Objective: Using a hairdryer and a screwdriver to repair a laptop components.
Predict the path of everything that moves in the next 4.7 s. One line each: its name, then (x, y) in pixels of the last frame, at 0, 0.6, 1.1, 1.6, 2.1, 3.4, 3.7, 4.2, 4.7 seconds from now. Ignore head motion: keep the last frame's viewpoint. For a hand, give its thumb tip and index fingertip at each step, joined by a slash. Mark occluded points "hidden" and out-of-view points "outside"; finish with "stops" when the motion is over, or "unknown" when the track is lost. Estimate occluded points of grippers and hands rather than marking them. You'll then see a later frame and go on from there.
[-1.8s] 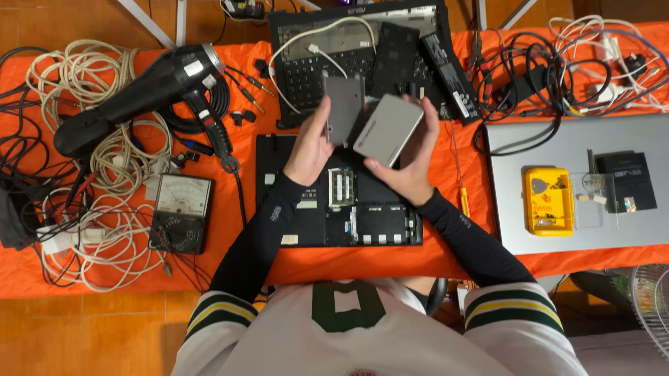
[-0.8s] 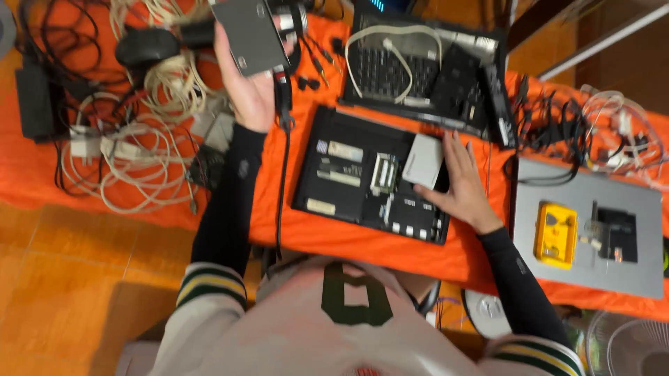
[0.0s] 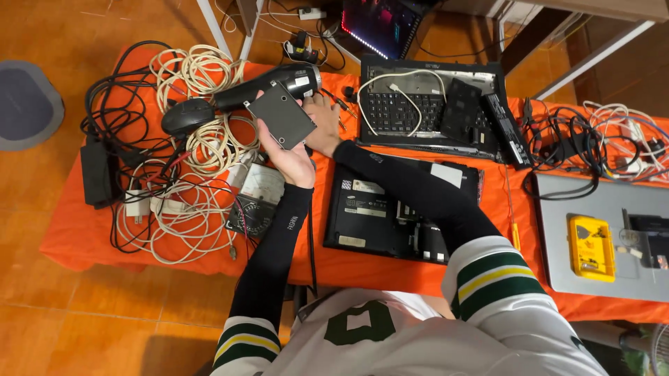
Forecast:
dark gray SSD: (280, 115) (265, 123) (338, 114) (364, 133) (364, 120) (369, 115) (366, 119) (366, 123) (378, 137)
black hair dryer: (272, 81) (377, 74) (457, 141) (475, 146) (468, 151) (469, 146) (469, 146) (462, 147) (469, 145)
left hand: (259, 122)/(262, 92) (247, 139)/(239, 109) (317, 113)/(331, 82) (348, 134)/(356, 106) (370, 134)/(362, 107) (378, 133)/(368, 106) (367, 128)/(366, 111) (352, 125)/(368, 120) (364, 130)/(376, 128)
right hand: (293, 119)/(305, 107) (377, 116)/(377, 111) (449, 179)/(447, 178) (462, 182)/(462, 177) (458, 183)/(459, 181) (460, 181)/(461, 177) (461, 184)/(459, 179) (454, 182)/(454, 179) (457, 178)/(458, 174)

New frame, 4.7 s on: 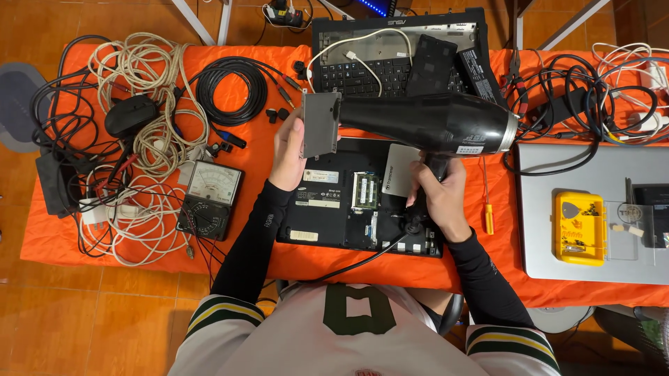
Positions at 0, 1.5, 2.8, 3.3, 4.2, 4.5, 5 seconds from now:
dark gray SSD: (320, 124) (301, 114) (327, 127) (327, 127) (305, 110) (300, 107) (296, 110)
black hair dryer: (431, 123) (430, 127) (429, 127) (429, 130) (423, 131) (420, 132) (417, 133)
left hand: (297, 121)/(321, 112) (296, 125)/(295, 92) (329, 145)/(323, 98) (327, 143)/(318, 94) (311, 129)/(295, 92) (294, 121)/(293, 100) (289, 121)/(297, 102)
right hand: (416, 165)/(419, 159) (416, 169)/(417, 162) (415, 170)/(417, 167) (414, 172)/(416, 168) (409, 174)/(410, 163) (409, 174)/(410, 162) (406, 175)/(407, 167)

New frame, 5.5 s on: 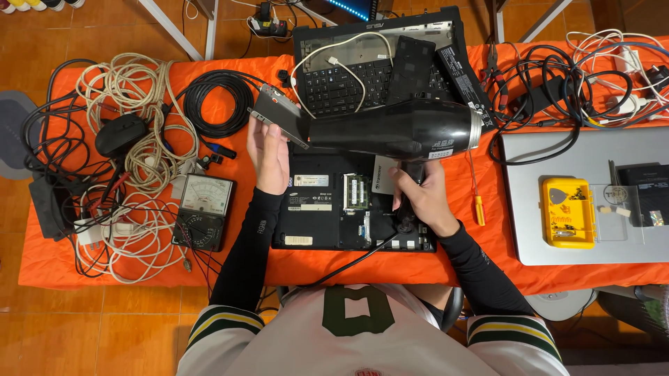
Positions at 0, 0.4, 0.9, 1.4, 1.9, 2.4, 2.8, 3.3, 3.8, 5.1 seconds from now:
dark gray SSD: (280, 116) (275, 114) (278, 116) (287, 124) (292, 124) (295, 126) (298, 127) (301, 129) (302, 132) (297, 135)
black hair dryer: (400, 129) (400, 130) (400, 131) (397, 136) (391, 138) (392, 139) (395, 137) (391, 138) (389, 140) (400, 144)
left hand: (275, 128)/(266, 101) (267, 126)/(259, 100) (269, 124)/(269, 97) (277, 131)/(274, 103) (285, 135)/(285, 109) (298, 145)/(291, 106) (296, 146)/(294, 106) (297, 147)/(298, 109) (299, 148)/(301, 112) (292, 151)/(295, 117)
right hand: (395, 172)/(394, 162) (394, 173)/(394, 164) (394, 172)/(394, 165) (395, 176)/(395, 167) (391, 177)/(391, 173) (390, 177)/(391, 172) (393, 175)/(392, 169) (387, 176)/(388, 167) (386, 178)/(385, 172) (396, 183)/(395, 180)

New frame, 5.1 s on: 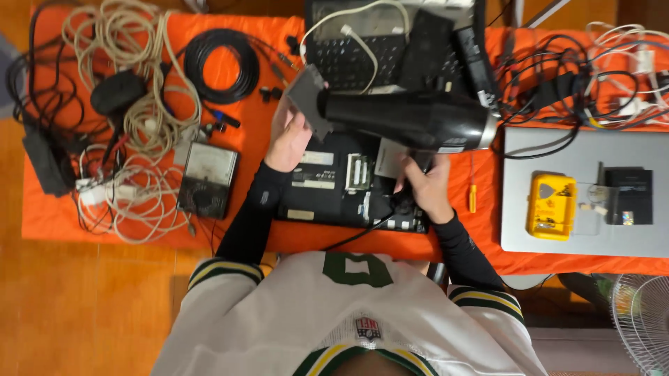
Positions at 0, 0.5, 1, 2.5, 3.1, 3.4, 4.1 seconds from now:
dark gray SSD: (308, 99) (298, 88) (326, 110) (306, 88) (340, 67) (336, 59) (336, 59)
silver Transcend SSD: (390, 159) (390, 159) (390, 159) (390, 159) (390, 159) (390, 159) (326, 97)
black hair dryer: (414, 120) (411, 122) (423, 120) (443, 119) (464, 101) (471, 99) (459, 106)
left hand: (301, 117)/(305, 76) (298, 115)/(276, 63) (321, 135)/(322, 88) (284, 93)/(290, 77) (325, 61)/(316, 43) (391, 134)/(366, 95) (318, 98)/(315, 64)
right hand: (404, 160)/(402, 156) (408, 163)/(407, 158) (411, 158)/(411, 153) (418, 155)/(418, 154) (438, 141)/(440, 133) (440, 140)/(439, 132) (433, 145)/(432, 137)

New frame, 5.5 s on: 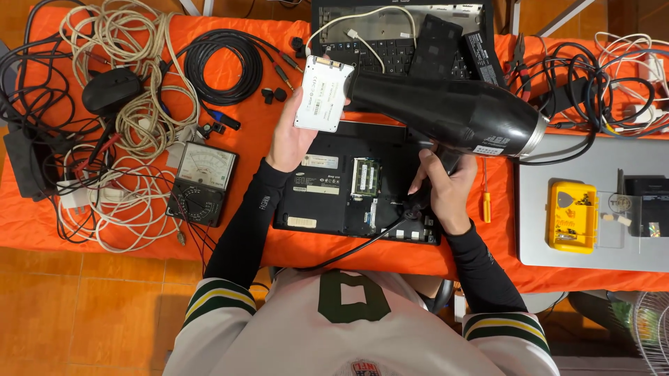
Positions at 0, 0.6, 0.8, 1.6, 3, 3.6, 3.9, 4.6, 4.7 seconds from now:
silver Transcend SSD: (323, 94) (335, 91) (321, 86) (306, 78) (317, 66) (320, 66) (324, 68) stops
left hand: (295, 89)/(331, 75) (337, 121)/(324, 65) (335, 111)/(303, 59) (321, 96)/(283, 56) (301, 87)/(312, 62) (306, 88)/(317, 68) (314, 91)/(320, 67) (317, 91)/(321, 70) (319, 94)/(325, 75)

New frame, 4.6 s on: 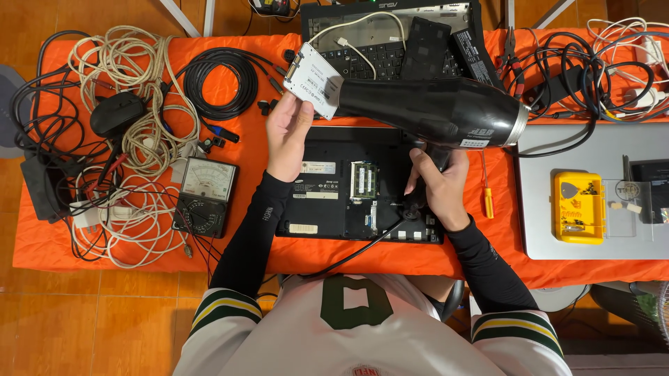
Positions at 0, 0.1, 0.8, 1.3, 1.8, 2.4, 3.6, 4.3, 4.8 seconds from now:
silver Transcend SSD: (314, 80) (315, 81) (308, 97) (308, 100) (303, 89) (295, 90) (332, 108) (300, 86) (302, 88)
left hand: (310, 103)/(314, 83) (312, 106)/(318, 88) (297, 100)/(297, 76) (331, 115)/(299, 75) (291, 95)/(307, 74) (289, 102)/(292, 70) (332, 130)/(335, 89) (272, 89)/(300, 72) (279, 94)/(308, 73)

